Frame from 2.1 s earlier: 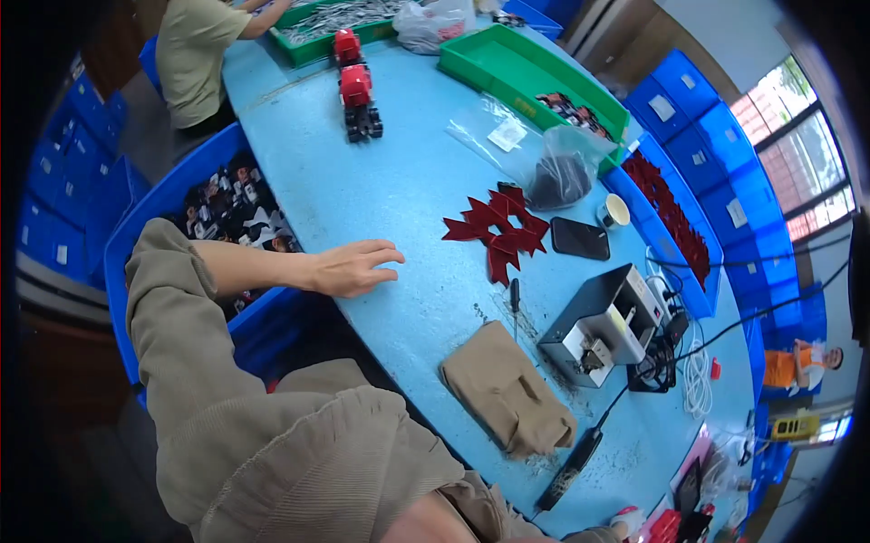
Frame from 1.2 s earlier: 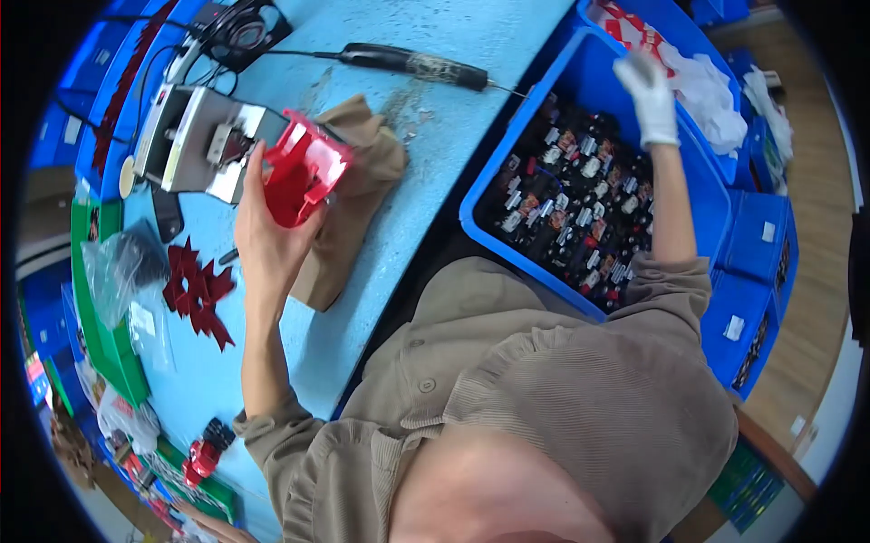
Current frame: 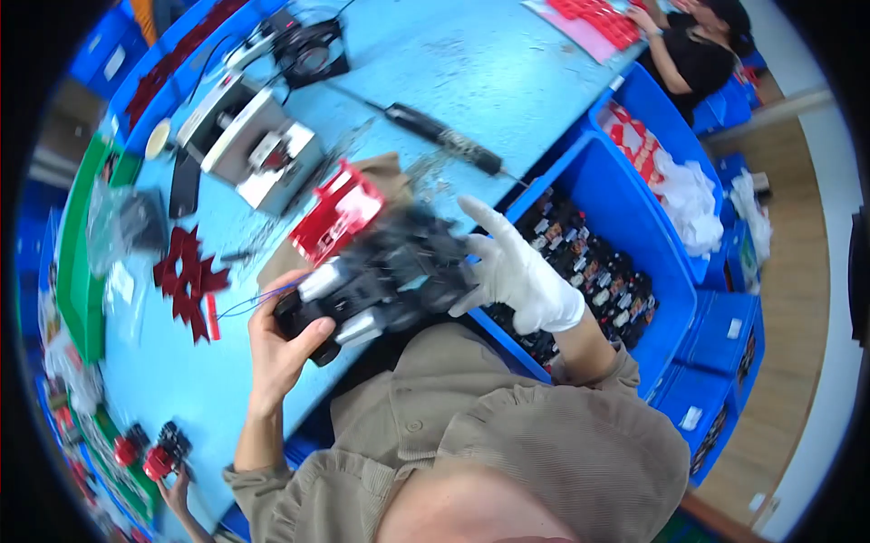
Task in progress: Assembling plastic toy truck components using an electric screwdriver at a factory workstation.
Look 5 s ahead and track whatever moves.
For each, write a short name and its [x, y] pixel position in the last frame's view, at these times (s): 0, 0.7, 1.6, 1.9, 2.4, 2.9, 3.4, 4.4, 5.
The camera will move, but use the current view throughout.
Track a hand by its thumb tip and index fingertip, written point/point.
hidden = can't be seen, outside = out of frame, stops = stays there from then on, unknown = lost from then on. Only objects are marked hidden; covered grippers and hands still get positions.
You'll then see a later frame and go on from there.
red toy truck cab shell: [337, 213] [337, 213] [337, 213] [342, 202] [367, 193] [355, 199] [349, 199] [320, 225] [334, 220]
black wheeled truck chassis: [378, 282] [379, 301] [384, 276] stops
black electric screwdriver: [443, 137] [443, 137] [480, 94] [481, 16] [245, 63] [382, 79] [338, 176] [308, 204] [310, 98]
left hand: [327, 322]/[308, 277] [310, 312]/[305, 292] [296, 263]/[287, 254] [318, 226]/[313, 212] [337, 227]/[337, 217] [330, 220]/[329, 216] [335, 219]/[333, 218] [334, 261]/[309, 211] [341, 262]/[317, 211]
right hand: [492, 336]/[443, 243] [432, 267]/[421, 259] [465, 96]/[469, 78] outside [229, 70]/[234, 66] [374, 38]/[382, 45] [338, 153]/[297, 154] [285, 201]/[264, 169] [279, 87]/[251, 56]

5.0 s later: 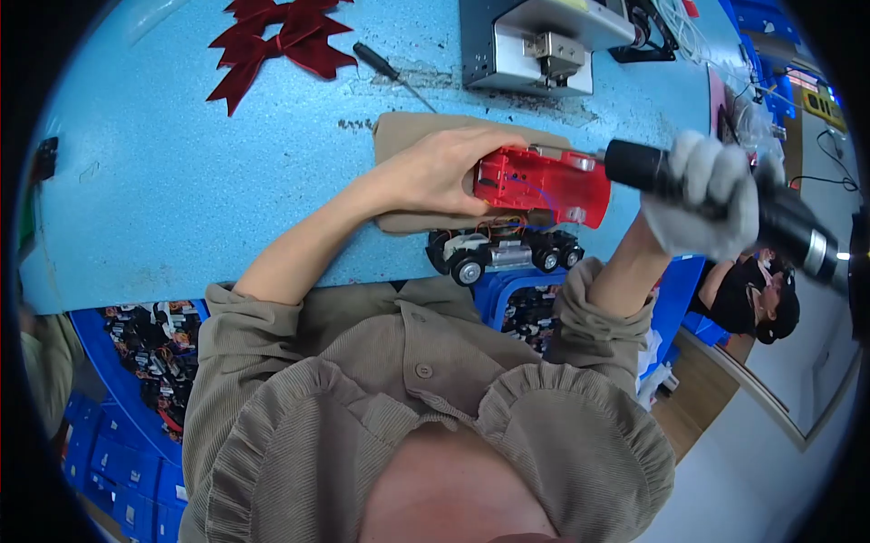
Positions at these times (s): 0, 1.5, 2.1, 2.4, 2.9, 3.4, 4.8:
red toy truck cab shell: [541, 185] [537, 184] [278, 215] [119, 201] hidden hidden hidden
black wheeled truck chassis: [503, 254] [503, 254] [377, 267] [199, 230] [74, 181] hidden [74, 190]
black electric screwdriver: [720, 201] [616, 183] [605, 204] stops
left hand: [483, 203]/[520, 146] [491, 205]/[507, 152] [316, 288]/[354, 248] [160, 208]/[161, 182] [53, 179]/[60, 145] [222, 86]/[254, 29] [520, 339]/[564, 255]
right hand: [733, 174]/[757, 135] [612, 199]/[633, 196] [379, 308]/[377, 313] [309, 307]/[289, 311] [596, 306]/[610, 308] [499, 331]/[510, 348] [680, 282]/[685, 254]

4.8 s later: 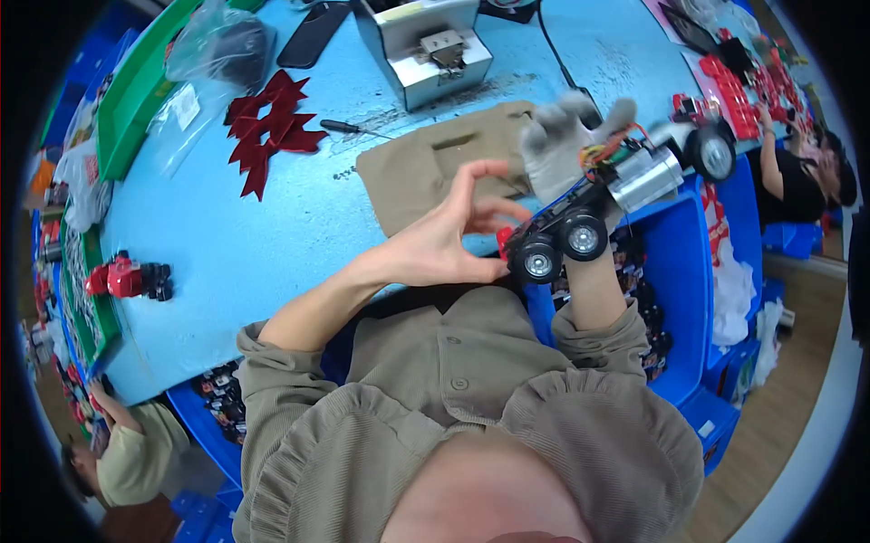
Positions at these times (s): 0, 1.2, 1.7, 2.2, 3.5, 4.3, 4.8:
black electric screwdriver: [587, 106] [587, 106] [587, 106] [587, 106] outside [531, 104] [506, 108]
black wheeled truck chassis: [618, 193] [501, 222] [508, 216] [497, 225] stops
red toy truck cab shell: hidden hidden [680, 96] [495, 134] [516, 138] [503, 131] [503, 132]
left hand: [510, 266]/[517, 177] [381, 171]/[380, 166] [412, 150]/[411, 149] [444, 160]/[450, 143] [475, 147]/[476, 141] [475, 137]/[473, 135] [473, 141]/[479, 133]
right hand: [651, 141]/[608, 102] [679, 105]/[675, 91] [677, 103]/[694, 82] [527, 164]/[522, 94] outside [581, 92]/[587, 43] [574, 102]/[568, 50]

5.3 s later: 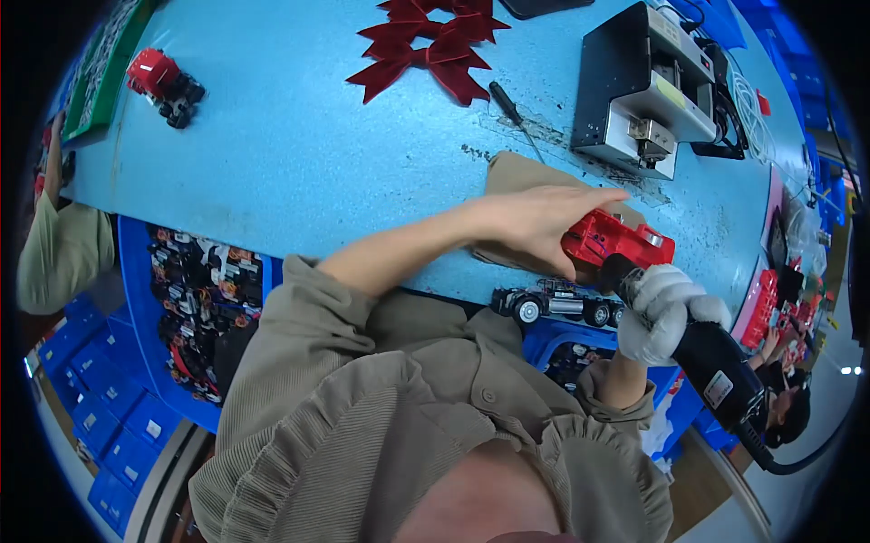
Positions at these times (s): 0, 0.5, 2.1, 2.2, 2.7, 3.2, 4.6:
black electric screwdriver: [684, 342] [779, 170] [709, 314] [764, 354] [690, 252] [674, 250] [674, 250]
black wheeled truck chassis: [557, 305] [557, 305] [557, 305] [557, 305] [557, 305] [544, 295] [141, 135]
red toy truck cab shell: [616, 246] [619, 248] [608, 244] [613, 249] [616, 254] [630, 256] [111, 100]
left hand: [580, 263]/[617, 220] [566, 251]/[601, 209] [573, 250]/[605, 210] [574, 251]/[604, 210] [576, 250]/[607, 211] [571, 259]/[603, 212] [129, 110]/[143, 86]
right hand: [675, 308]/[702, 298] [780, 163]/[789, 142] [730, 308]/[726, 306] [782, 334]/[770, 330] [687, 235]/[690, 231] [576, 312]/[599, 297] [565, 302]/[571, 304]

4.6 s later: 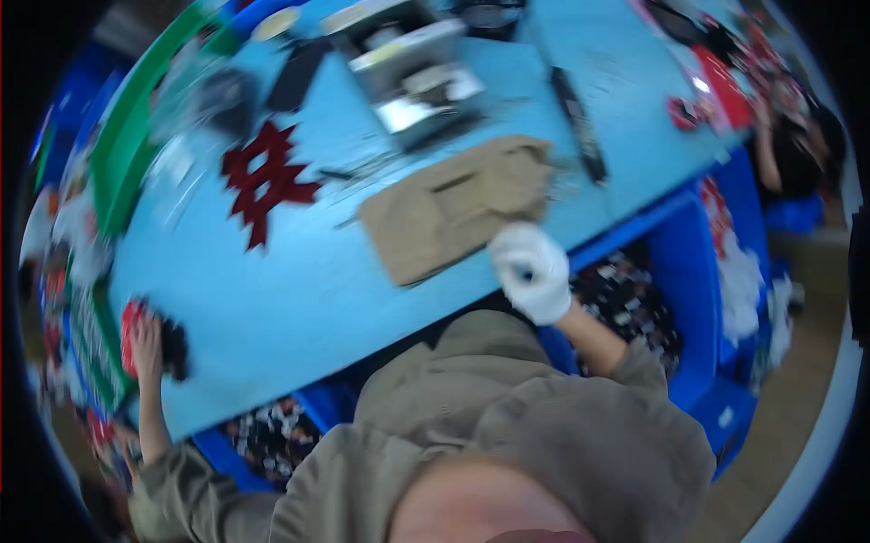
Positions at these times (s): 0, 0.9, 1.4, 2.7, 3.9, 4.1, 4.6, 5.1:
black electric screwdriver: [578, 125] [578, 125] [578, 125] [578, 125] [578, 125] [578, 125] [578, 125] [685, 63]
black wheeled truck chassis: [173, 348] [152, 287] stops
red toy truck cab shell: [133, 335] [128, 279] stops
red toy truck cab shell: [682, 113] [685, 129] [544, 184] [500, 194] [507, 182] [507, 182] [507, 182] [523, 175]
black wheeled truck chassis: hidden hidden hidden hidden [535, 298] [511, 294] [518, 267] [518, 267]
left hand: [152, 336]/[151, 316] [329, 255]/[337, 220] [499, 213]/[530, 152] [468, 237]/[443, 208] [441, 286]/[438, 266] [373, 233]/[367, 228] [424, 216]/[419, 210] [485, 184]/[485, 173]
right hand: [508, 262]/[507, 260] [686, 132]/[682, 106] [680, 244]/[695, 230] [681, 263]/[681, 261] [578, 285]/[573, 246] [567, 300]/[569, 275] [598, 148]/[617, 126] [680, 31]/[675, 23]

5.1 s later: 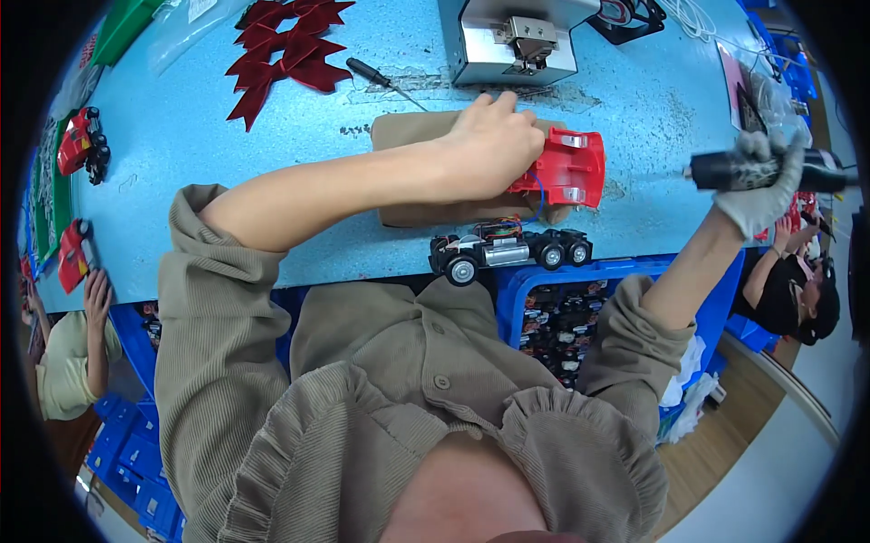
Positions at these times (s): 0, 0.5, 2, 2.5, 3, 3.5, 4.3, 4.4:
black electric screwdriver: [768, 171] outside [728, 267] [644, 221] [636, 247] [676, 10] [659, 169] [655, 166]
red toy truck cab shell: [560, 167] [570, 177] [565, 175] [559, 159] [538, 168] stops
left hand: [517, 157]/[521, 145] [510, 175]/[511, 166] [515, 167]/[519, 157] [517, 159]/[520, 152] [499, 204]/[546, 148] [495, 197]/[519, 125] [491, 195]/[515, 133] [490, 195]/[515, 133]
right hand: [778, 143]/[775, 131] outside [777, 284]/[752, 282] [656, 204]/[633, 206] [612, 206]/[657, 197] [672, 1]/outside [682, 169]/[708, 114] [678, 166]/[703, 112]

